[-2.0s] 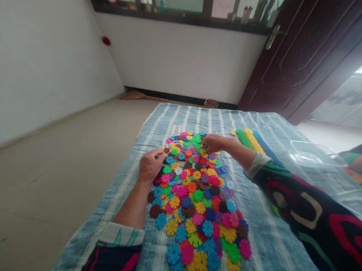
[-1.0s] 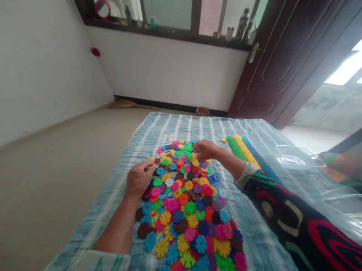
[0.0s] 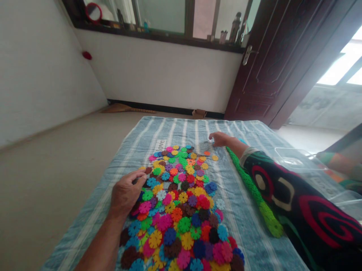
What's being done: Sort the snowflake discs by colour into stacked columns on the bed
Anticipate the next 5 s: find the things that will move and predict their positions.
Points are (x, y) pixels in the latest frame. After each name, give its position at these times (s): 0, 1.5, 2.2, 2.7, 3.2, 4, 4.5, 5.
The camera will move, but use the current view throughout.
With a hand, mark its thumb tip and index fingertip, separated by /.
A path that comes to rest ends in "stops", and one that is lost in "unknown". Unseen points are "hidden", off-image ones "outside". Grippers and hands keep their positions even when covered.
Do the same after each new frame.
light blue snowflake disc: (189, 148) (189, 148) (189, 148) (189, 148) (189, 148) (189, 148) (189, 147) (202, 145)
right hand: (215, 145)/(209, 140) (223, 146)/(215, 140) (221, 146)/(213, 138) (221, 145)/(214, 140) (220, 146)/(213, 140) (218, 145)/(212, 142) (190, 149)/(191, 146) (189, 149)/(189, 145)

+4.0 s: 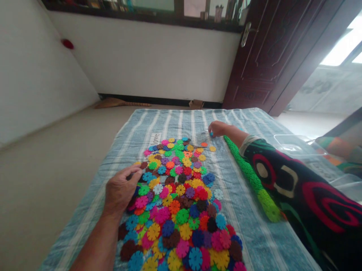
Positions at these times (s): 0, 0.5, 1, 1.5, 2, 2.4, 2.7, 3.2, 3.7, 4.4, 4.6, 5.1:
light blue snowflake disc: (185, 139) (185, 140) (199, 137) (212, 134) stops
pile of multicoloured snowflake discs: (176, 199) (176, 199) (176, 199) (176, 199) (176, 199) (176, 199) (176, 199) (176, 199) (176, 199) (179, 211) (177, 211) (166, 202)
right hand: (215, 136)/(209, 133) (186, 142)/(187, 138) (185, 142)/(186, 137) (210, 133)/(212, 131) (214, 138)/(212, 133) (211, 136)/(213, 133) (211, 136)/(213, 134) (212, 139)/(208, 133) (216, 198)/(206, 188) outside/(214, 225) outside/(203, 213) (174, 227)/(179, 186)

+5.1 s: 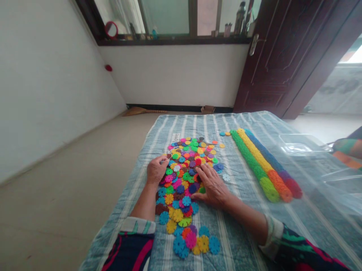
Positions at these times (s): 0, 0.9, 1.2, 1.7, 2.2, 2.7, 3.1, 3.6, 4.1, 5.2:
pile of multicoloured snowflake discs: (184, 182) (183, 180) (183, 180) (183, 177) (183, 175) (185, 174) (184, 178) (185, 180) stops
left hand: (168, 160)/(169, 160) (167, 160)/(168, 161) (166, 160)/(168, 160) (168, 159)/(168, 160) (173, 160)/(173, 161) (177, 160)/(177, 160) (178, 161)/(179, 161) stops
right hand: (191, 197)/(195, 170) (194, 168)/(199, 157) (210, 145)/(212, 140) (195, 160)/(197, 151) (191, 165)/(192, 159) (193, 171)/(195, 159) (199, 188)/(196, 174) (201, 197)/(196, 191) (206, 196)/(201, 199) (206, 192)/(204, 196)

